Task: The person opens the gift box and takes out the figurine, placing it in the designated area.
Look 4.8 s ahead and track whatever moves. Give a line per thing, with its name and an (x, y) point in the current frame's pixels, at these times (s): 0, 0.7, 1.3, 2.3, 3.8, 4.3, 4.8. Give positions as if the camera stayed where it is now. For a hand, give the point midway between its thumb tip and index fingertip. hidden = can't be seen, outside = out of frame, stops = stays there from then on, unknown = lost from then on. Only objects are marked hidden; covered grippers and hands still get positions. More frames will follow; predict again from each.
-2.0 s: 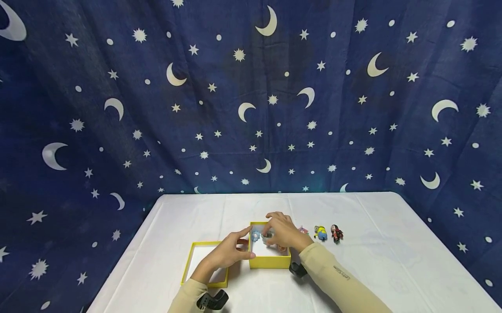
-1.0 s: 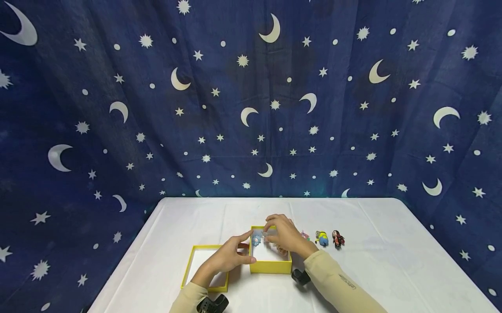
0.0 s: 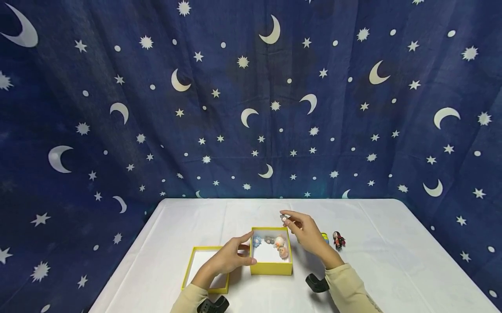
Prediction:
small white and grey cat figurine: (284, 217) (295, 217) (306, 216) (337, 212) (351, 237) stops
right hand: (283, 217) (293, 218) (305, 217) (337, 214) (353, 238) stops

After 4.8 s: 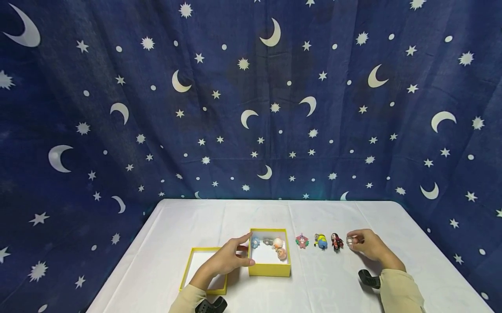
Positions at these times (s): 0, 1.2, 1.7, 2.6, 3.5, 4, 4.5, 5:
right hand: (352, 243) (341, 222) (315, 223) (280, 231) (267, 238) (263, 240) stops

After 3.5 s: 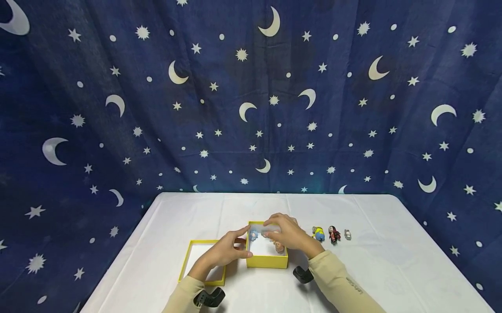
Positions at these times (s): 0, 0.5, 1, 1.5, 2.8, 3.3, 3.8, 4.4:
right hand: (265, 232) (261, 234) (260, 236) (258, 236) (255, 240) stops

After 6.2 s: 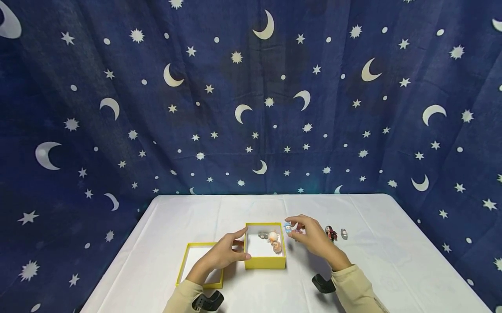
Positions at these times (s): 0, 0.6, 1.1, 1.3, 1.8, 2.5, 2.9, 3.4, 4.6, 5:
light blue figurine: (288, 229) (301, 228) (303, 234) (302, 235) (300, 245) (299, 253) stops
right hand: (289, 228) (303, 229) (304, 236) (303, 239) (300, 248) (302, 257) (302, 257) (303, 248) (290, 234) (275, 233)

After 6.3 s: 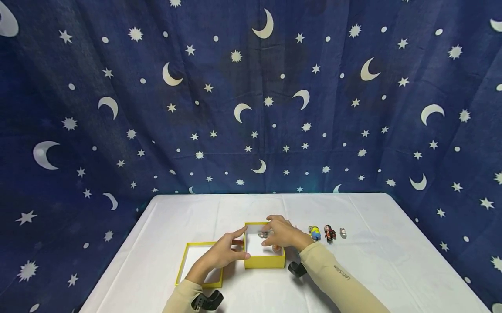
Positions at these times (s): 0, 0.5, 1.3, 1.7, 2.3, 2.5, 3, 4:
small grey figurine with white face: (262, 234) (262, 234) (262, 236) (262, 236) (264, 236) (265, 236) (265, 236) (275, 226)
right hand: (263, 241) (264, 241) (266, 240) (264, 241) (263, 241) (264, 242) (264, 244) (273, 231)

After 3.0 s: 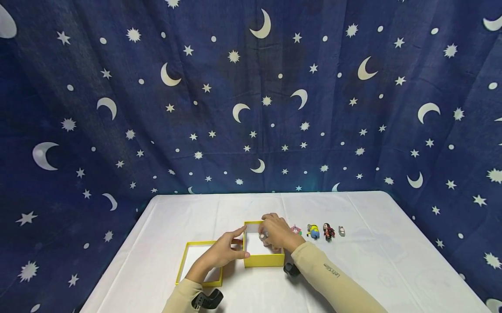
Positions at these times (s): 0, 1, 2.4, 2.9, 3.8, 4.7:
small grey figurine with white face: (264, 235) (274, 225) (307, 233) (311, 234) (312, 241) (313, 246)
right hand: (264, 242) (272, 230) (306, 236) (310, 237) (312, 245) (313, 251)

